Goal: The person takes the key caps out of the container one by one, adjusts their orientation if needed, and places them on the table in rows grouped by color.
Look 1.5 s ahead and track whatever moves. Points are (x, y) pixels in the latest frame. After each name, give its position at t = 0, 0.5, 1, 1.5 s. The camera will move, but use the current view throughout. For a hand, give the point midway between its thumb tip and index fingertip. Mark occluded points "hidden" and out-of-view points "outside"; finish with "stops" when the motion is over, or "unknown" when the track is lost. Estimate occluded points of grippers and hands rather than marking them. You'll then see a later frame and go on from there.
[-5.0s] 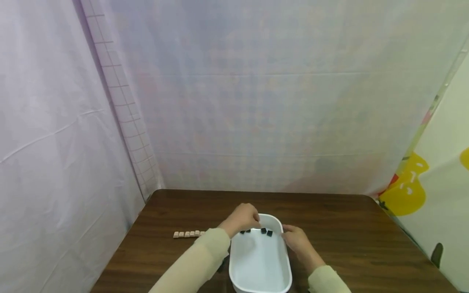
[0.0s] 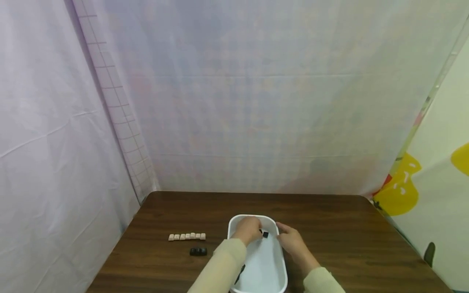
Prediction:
black key cap: (260, 231) (262, 229) (264, 226) (267, 223)
left hand: (265, 233) (265, 236) (264, 235) (274, 223)

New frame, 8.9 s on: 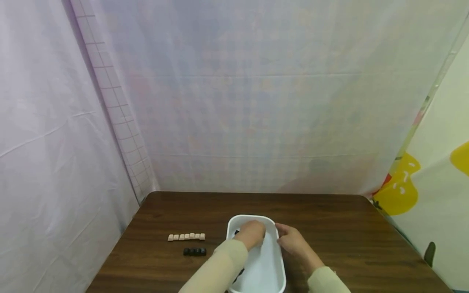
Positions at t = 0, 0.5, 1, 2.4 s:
black key cap: (265, 230) (265, 224) (265, 213) (180, 244)
left hand: (265, 236) (270, 228) (270, 212) (188, 243)

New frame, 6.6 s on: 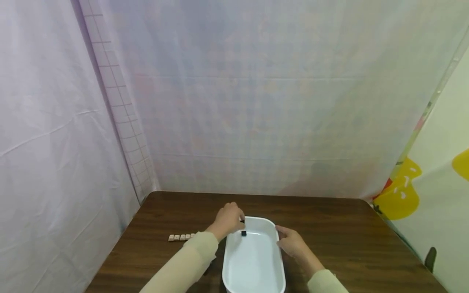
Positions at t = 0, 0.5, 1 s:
black key cap: (243, 221) (233, 215) (203, 221)
left hand: (251, 222) (243, 214) (215, 221)

